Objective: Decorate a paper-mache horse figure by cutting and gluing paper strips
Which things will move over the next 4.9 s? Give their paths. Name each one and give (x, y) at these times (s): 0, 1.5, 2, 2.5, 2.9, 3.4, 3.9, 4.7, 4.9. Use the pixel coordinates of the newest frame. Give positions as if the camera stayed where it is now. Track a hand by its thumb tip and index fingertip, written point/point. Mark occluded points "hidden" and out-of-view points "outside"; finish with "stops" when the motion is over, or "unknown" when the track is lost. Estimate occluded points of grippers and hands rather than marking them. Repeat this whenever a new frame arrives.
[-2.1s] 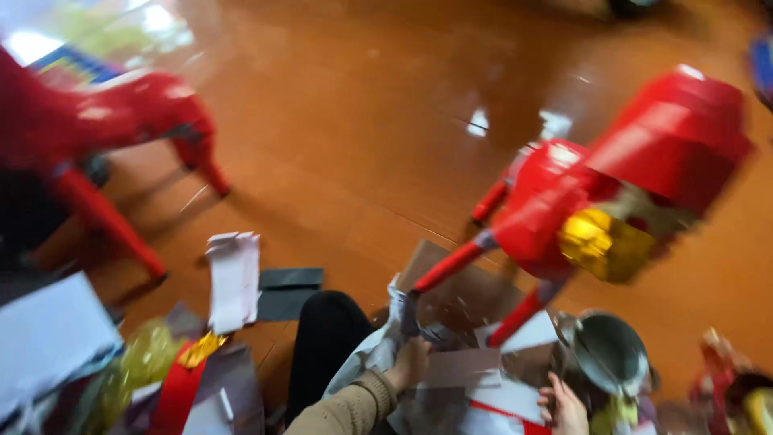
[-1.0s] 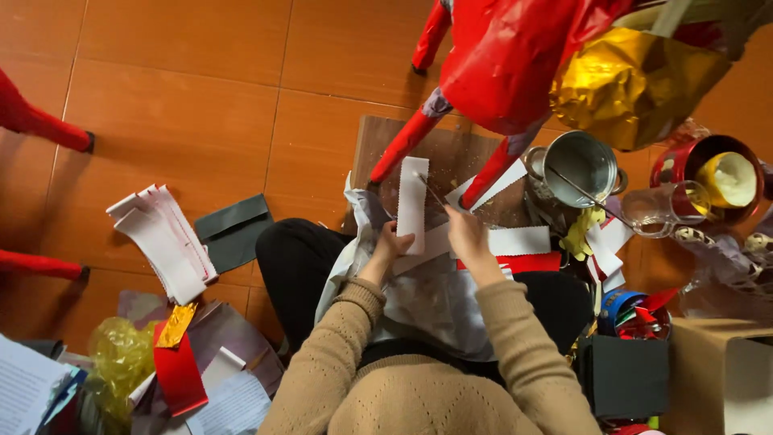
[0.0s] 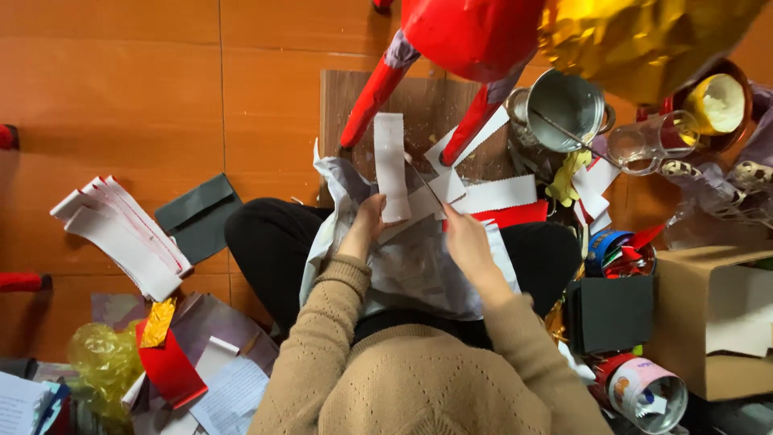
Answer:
red paper-mache horse with gold foil muzzle: (489, 36) (489, 36) (489, 36) (489, 36) (489, 36) (489, 36) (489, 36) outside outside
red paper strip with white back: (390, 167) (417, 196) (432, 195) (484, 135) (665, 219) hidden outside outside outside
left hand: (392, 187)/(392, 192) (411, 175)/(420, 171) (409, 166)/(427, 181) (372, 189)/(390, 175) (407, 171)/(419, 149) unknown

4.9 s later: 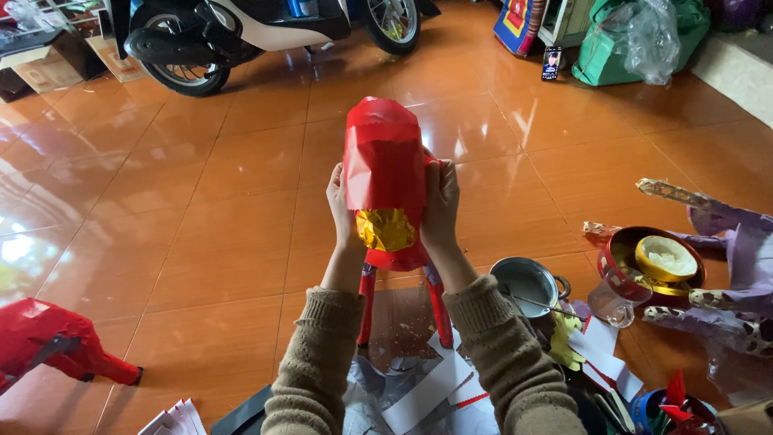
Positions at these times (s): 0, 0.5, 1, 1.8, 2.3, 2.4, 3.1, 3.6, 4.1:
red paper-mache horse with gold foil muzzle: (389, 208) (388, 211) (390, 206) (399, 239) (395, 217) stops
red paper strip with white back: (383, 184) (383, 187) (387, 186) (389, 212) (390, 188) stops
red paper strip with white back: (426, 394) (426, 394) (426, 394) (426, 394) (426, 394) (440, 381) (436, 386) (417, 371) (408, 358)
thin glue applicator stick: hidden (516, 309) (516, 309) (516, 309) (517, 295) (515, 296) (502, 308) (505, 294) (434, 352)
left hand: (349, 166)/(361, 173) (364, 169)/(355, 160) (357, 204)/(372, 200) (390, 238)/(349, 215) (426, 409)/(407, 400) (427, 407)/(405, 399) (413, 397)/(409, 393) (392, 387)/(388, 380) (411, 380)/(404, 378)
right hand: (432, 161)/(425, 177) (424, 171)/(430, 158) (431, 191)/(431, 162) (409, 227)/(432, 198) (521, 305)/(528, 309) (518, 311)/(526, 307) (507, 332)/(500, 332) (515, 327)/(503, 320) (452, 367)/(446, 359)

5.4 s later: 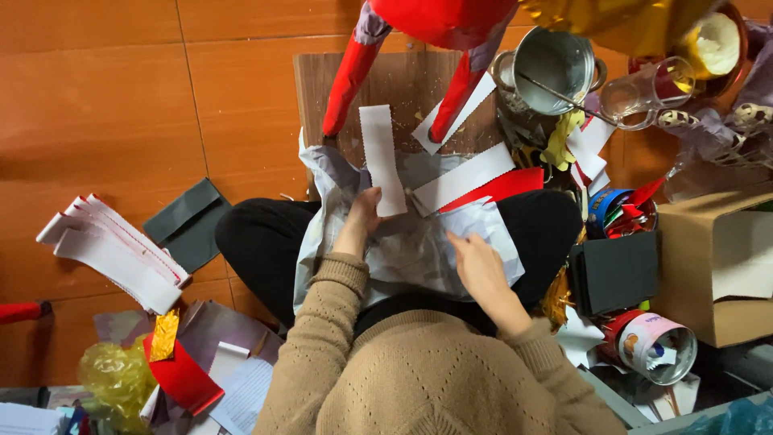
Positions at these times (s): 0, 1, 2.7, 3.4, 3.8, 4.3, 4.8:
red paper-mache horse with gold foil muzzle: (441, 24) (441, 24) (441, 24) (441, 24) outside outside outside
red paper strip with white back: (382, 160) (385, 163) (516, 260) outside outside outside outside
thin glue applicator stick: (429, 215) (401, 137) hidden hidden hidden hidden hidden
left hand: (383, 185)/(381, 186) (383, 186)/(385, 189) (370, 133)/(409, 59) outside outside outside outside
right hand: (458, 249)/(447, 235) (420, 168)/(408, 155) (575, 176)/(566, 170) outside outside outside outside

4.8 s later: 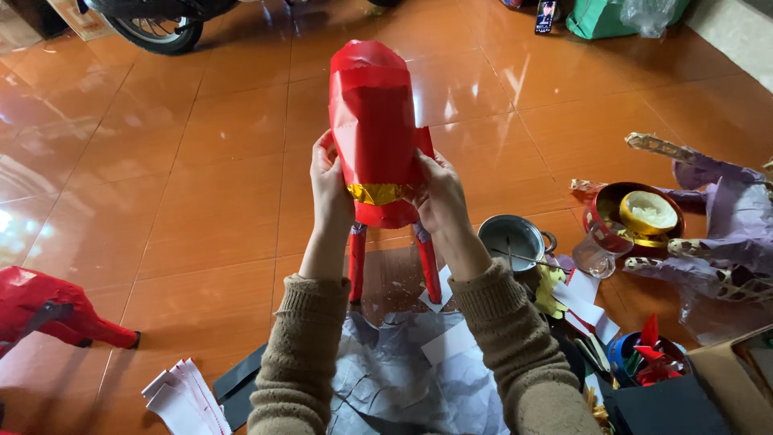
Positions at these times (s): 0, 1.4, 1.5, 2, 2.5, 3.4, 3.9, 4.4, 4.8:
red paper-mache horse with gold foil muzzle: (378, 163) (381, 162) (381, 162) (377, 154) (377, 148) (377, 149) (372, 153) (375, 145) (371, 135)
left hand: (348, 146)/(338, 130) (367, 155)/(365, 145) (368, 156)/(363, 145) (324, 139)/(342, 128) (329, 146)/(349, 138) (372, 154)/(357, 133) (371, 156)/(343, 123) (336, 161)/(352, 134) (333, 159)/(354, 134)
right hand: (418, 149)/(410, 148) (397, 158)/(397, 148) (397, 160)/(397, 148) (432, 160)/(431, 133) (422, 148)/(416, 124) (406, 145)/(430, 118) (368, 102)/(406, 32) (357, 148)/(389, 87) (352, 156)/(385, 91)

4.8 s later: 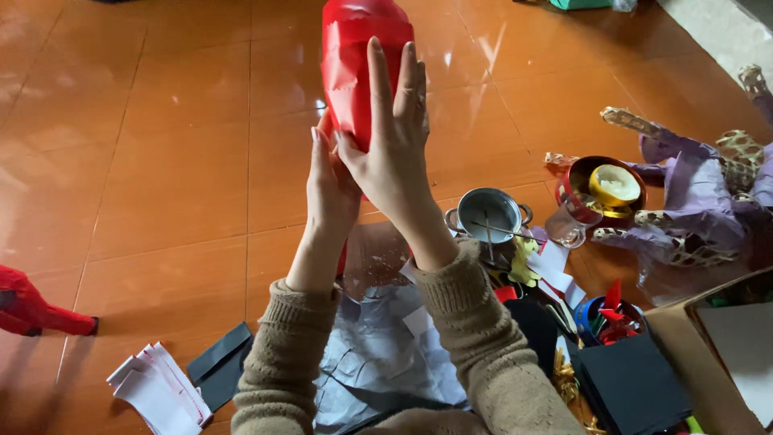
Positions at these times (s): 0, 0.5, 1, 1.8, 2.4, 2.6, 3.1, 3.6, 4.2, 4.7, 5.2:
red paper-mache horse with gold foil muzzle: (362, 103) (370, 117) (369, 118) (366, 115) (365, 115) (364, 115) stops
red paper strip with white back: (355, 121) (372, 121) (372, 122) (370, 127) stops
left hand: (315, 130)/(336, 101) (367, 121)/(325, 92) (366, 129)/(328, 97) (362, 131)/(329, 98) (363, 133)/(329, 97) (362, 134)/(328, 98) (368, 143)/(321, 111) (366, 141)/(325, 108) (358, 137)/(333, 102) (314, 134)/(321, 109) (338, 140)/(331, 106)
right hand: (337, 127)/(378, 50) (397, 131)/(422, 99) (412, 119)/(395, 104) (416, 131)/(400, 110) (412, 138)/(398, 117) (411, 144)/(393, 127) (348, 169)/(347, 158) (394, 160)/(383, 140) (407, 153)/(388, 134) (424, 145)/(408, 118) (413, 141)/(404, 121)

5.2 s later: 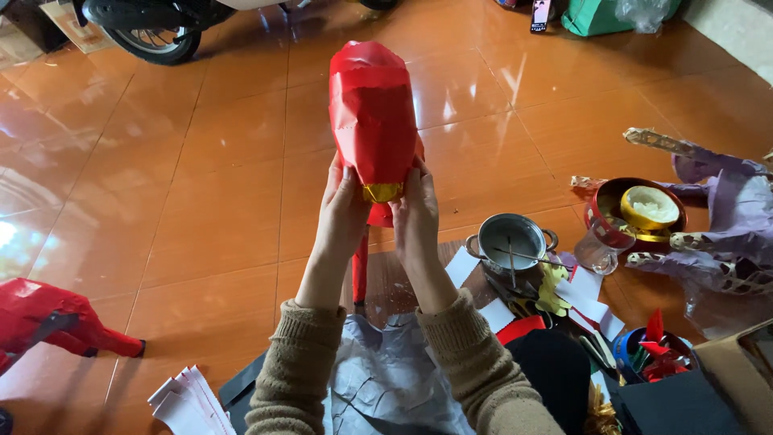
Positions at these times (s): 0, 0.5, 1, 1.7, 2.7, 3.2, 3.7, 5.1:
red paper-mache horse with gold foil muzzle: (376, 151) (374, 149) (382, 166) (321, 164) (321, 222) (306, 233) (311, 230) (316, 238)
red paper strip with white back: (379, 157) (374, 156) (368, 162) (228, 143) (174, 189) (141, 219) (145, 213) hidden
left hand: (349, 168)/(344, 139) (347, 164)/(346, 141) (383, 244)/(391, 241) (366, 210)/(350, 202) (304, 297)/(297, 274) (296, 312)/(290, 301) (297, 312)/(291, 305) (299, 313)/(275, 296)
right hand: (415, 165)/(408, 148) (405, 167)/(409, 135) (484, 272)/(474, 261) (529, 303)/(516, 294) (407, 296)/(420, 281) (399, 295)/(408, 285) (398, 301)/(406, 291) (409, 315)/(423, 291)

